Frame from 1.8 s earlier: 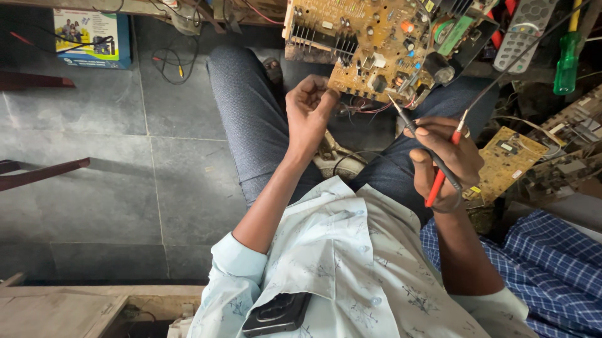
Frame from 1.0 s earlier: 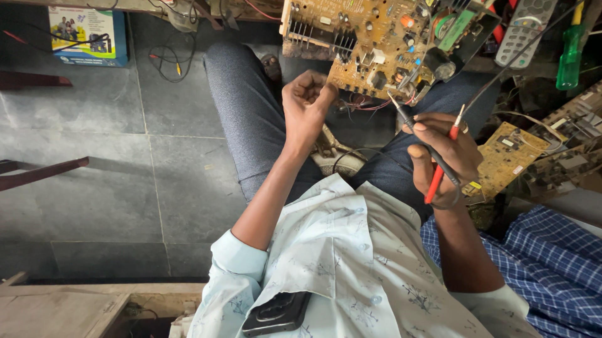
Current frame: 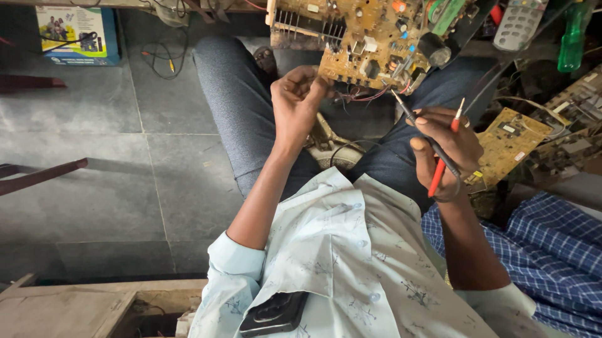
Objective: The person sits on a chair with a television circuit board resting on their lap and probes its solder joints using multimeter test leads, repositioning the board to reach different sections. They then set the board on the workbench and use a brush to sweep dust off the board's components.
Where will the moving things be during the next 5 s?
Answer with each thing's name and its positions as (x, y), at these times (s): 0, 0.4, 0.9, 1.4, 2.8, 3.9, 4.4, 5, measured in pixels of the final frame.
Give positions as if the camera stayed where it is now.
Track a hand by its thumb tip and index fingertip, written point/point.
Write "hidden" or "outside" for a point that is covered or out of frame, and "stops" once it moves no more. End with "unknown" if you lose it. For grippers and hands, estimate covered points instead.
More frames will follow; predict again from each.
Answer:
red and black multimeter test probes: (441, 153) (436, 154) (413, 144) (398, 126) (456, 113) (447, 104) (436, 173) (448, 175)
left hand: (321, 76)/(328, 75) (325, 75)/(327, 76) (326, 76)/(326, 85) (327, 78)/(327, 86) (324, 81)/(328, 89) (322, 82)/(325, 89) (338, 96)/(340, 108) (419, 170)/(430, 132)
right hand: (411, 135)/(419, 120) (405, 139)/(414, 124) (381, 123)/(391, 110) (373, 101)/(379, 84) (427, 91)/(428, 75) (416, 69)/(421, 59) (410, 166)/(410, 154) (451, 170)/(434, 152)

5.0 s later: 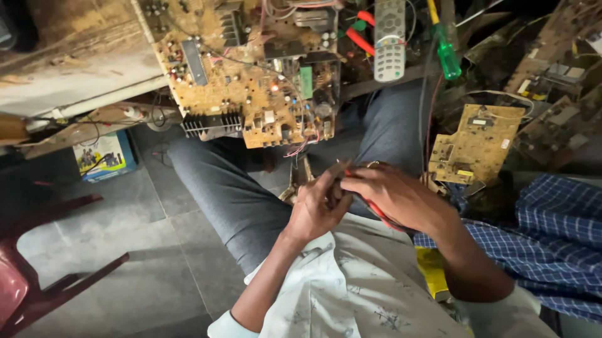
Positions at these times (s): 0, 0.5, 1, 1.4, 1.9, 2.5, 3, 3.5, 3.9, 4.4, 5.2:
red and black multimeter test probes: (367, 199) (371, 206) (360, 198) (351, 197) (348, 202) (335, 203) stops
green toothbrush: hidden hidden (391, 40) (461, 59) (459, 78) (367, 146) (327, 136) (286, 121) (289, 121) (288, 120) (267, 147)
grey remote control: (389, 40) (389, 40) (349, 50) (362, 57) stops
left hand: (346, 200)/(344, 166) (354, 211)/(355, 194) (344, 205)/(346, 192) (338, 205)/(337, 187) (329, 193)/(329, 179) (304, 167)/(300, 148) (267, 159)/(255, 153) (246, 153)/(254, 153) (246, 152)/(254, 154) (245, 152)/(253, 155) (246, 152)/(256, 150)
right hand: (364, 195)/(345, 184) (422, 78)/(412, 67) (404, 54)/(401, 48) (487, 103)/(479, 94) (477, 101)/(460, 112) (438, 144)/(441, 140) (359, 150)/(362, 140) (322, 137)/(320, 133) (325, 139)/(324, 133) (324, 139)/(323, 133) (303, 157)/(300, 151)

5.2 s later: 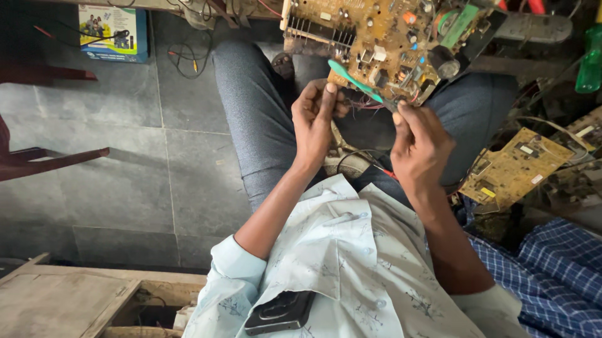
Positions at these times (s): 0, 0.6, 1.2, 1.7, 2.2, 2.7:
green toothbrush: (365, 89) (367, 109) (356, 84) (355, 90) (402, 66) (384, 24)
left hand: (332, 86)/(339, 88) (325, 88)/(337, 89) (325, 88)/(337, 89) (325, 89)/(335, 90) (325, 78)/(331, 79) (328, 79)/(332, 80)
right hand: (400, 115)/(403, 106) (398, 133)/(395, 119) (388, 123)/(389, 107) (386, 126)/(384, 111) (438, 99)/(450, 95) (425, 53)/(432, 44)

